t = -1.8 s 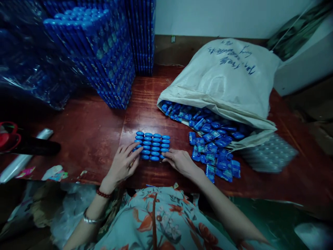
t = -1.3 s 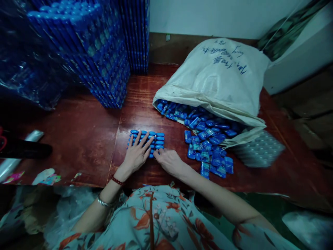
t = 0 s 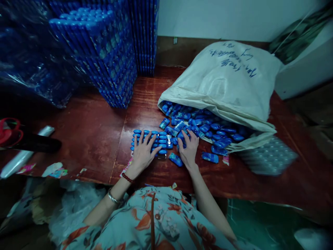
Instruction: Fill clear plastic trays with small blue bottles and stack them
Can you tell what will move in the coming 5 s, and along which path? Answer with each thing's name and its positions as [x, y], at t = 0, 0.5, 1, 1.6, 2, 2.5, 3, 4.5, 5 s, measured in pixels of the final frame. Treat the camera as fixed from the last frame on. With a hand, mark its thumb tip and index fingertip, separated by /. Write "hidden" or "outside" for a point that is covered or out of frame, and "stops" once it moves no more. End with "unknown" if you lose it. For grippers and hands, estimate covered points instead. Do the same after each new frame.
clear tray filled with blue bottles: [149, 143] [151, 143] [146, 144] [146, 144] [146, 144] [146, 144] [144, 145] hidden outside
small blue bottle: hidden hidden hidden [117, 156] [129, 157] [131, 155] [130, 157] hidden hidden
small blue bottle: [175, 160] [175, 160] [175, 160] [164, 160] [159, 157] [157, 155] [154, 155] hidden hidden
left hand: [160, 146]/[156, 135] [149, 129]/[151, 126] [162, 129]/[169, 122] [116, 155]/[112, 151] [127, 162]/[132, 155] [126, 161]/[133, 158] [125, 160]/[133, 159] unknown
right hand: [180, 138]/[180, 130] [166, 146]/[164, 150] [168, 144]/[172, 140] [172, 159]/[172, 156] [172, 158]/[171, 154] [170, 158]/[160, 155] [160, 158]/[153, 158] unknown

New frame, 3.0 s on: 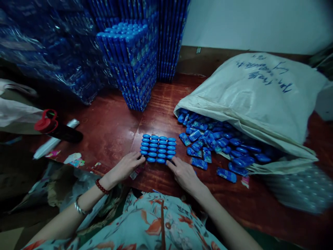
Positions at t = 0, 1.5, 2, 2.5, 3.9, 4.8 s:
clear tray filled with blue bottles: [158, 149] hidden outside [109, 1] outside outside
clear plastic tray: hidden hidden hidden hidden [311, 180] outside

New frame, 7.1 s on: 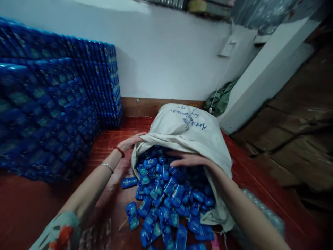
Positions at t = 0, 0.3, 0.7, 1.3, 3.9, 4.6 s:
white sack with blue writing: [185, 142] [186, 143] [183, 141] [180, 137] [185, 137] [184, 135]
left hand: [146, 140]/[150, 134] [143, 155]/[135, 138] [143, 145]/[143, 147] [143, 135]/[145, 139] [150, 146]/[142, 136] [155, 128]/[152, 134]
right hand: [170, 163]/[165, 154] [201, 187]/[209, 174] [210, 150]/[205, 154] [213, 131]/[214, 135] [211, 183]/[214, 166] [219, 135]/[218, 136]

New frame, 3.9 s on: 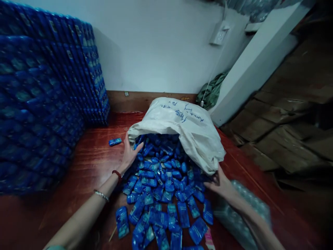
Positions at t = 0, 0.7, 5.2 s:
left hand: [140, 143]/[131, 133] [145, 123]/[142, 130] [145, 167]/[146, 169]
right hand: [204, 177]/[207, 159] [211, 127]/[210, 128] [150, 179]/[152, 184]

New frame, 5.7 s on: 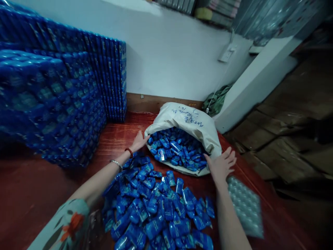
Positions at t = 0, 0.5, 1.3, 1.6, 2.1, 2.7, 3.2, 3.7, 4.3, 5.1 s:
clear plastic tray: [94, 229] [94, 229] [94, 229] outside outside outside outside outside outside outside
white sack with blue writing: [183, 133] [179, 142] [181, 154] [181, 154] [181, 154] [181, 147] [181, 139] [188, 143] [181, 144] [181, 144]
left hand: [149, 136]/[144, 135] [135, 145]/[138, 140] [91, 212]/[95, 185] outside outside [139, 150]/[133, 140] [158, 142]/[154, 135] [153, 120]/[154, 124] [120, 179]/[123, 167] outside
right hand: [202, 154]/[215, 152] [208, 179]/[207, 172] [207, 235]/[209, 217] [182, 236]/[198, 220] [211, 237]/[226, 223] [201, 173]/[210, 170] [209, 163]/[208, 161] [202, 170]/[209, 163] [171, 184]/[169, 172] [122, 243]/[117, 224]

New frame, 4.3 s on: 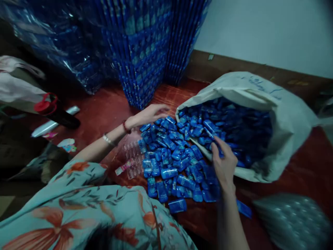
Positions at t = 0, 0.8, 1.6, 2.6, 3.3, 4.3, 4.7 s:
clear plastic tray: [133, 157] [126, 165] [142, 176] stops
small blue bottle: hidden hidden [121, 141] [121, 147] [138, 163] [137, 158] [137, 158]
small blue bottle: hidden hidden [138, 152] [152, 164] [152, 166] [149, 161] [149, 161]
small blue bottle: hidden hidden hidden [138, 149] [138, 149] [138, 148] [130, 159]
left hand: [169, 117]/[173, 112] [128, 175]/[130, 162] [133, 152]/[137, 147] [131, 151]/[133, 145] [145, 167]/[145, 165] [140, 150]/[137, 146] [128, 161]/[132, 158]
right hand: [213, 144]/[214, 135] [155, 160]/[155, 150] [149, 145]/[149, 139] [160, 168]/[161, 162] [163, 171]/[160, 168] [155, 152]/[156, 148] [171, 160]/[173, 157]

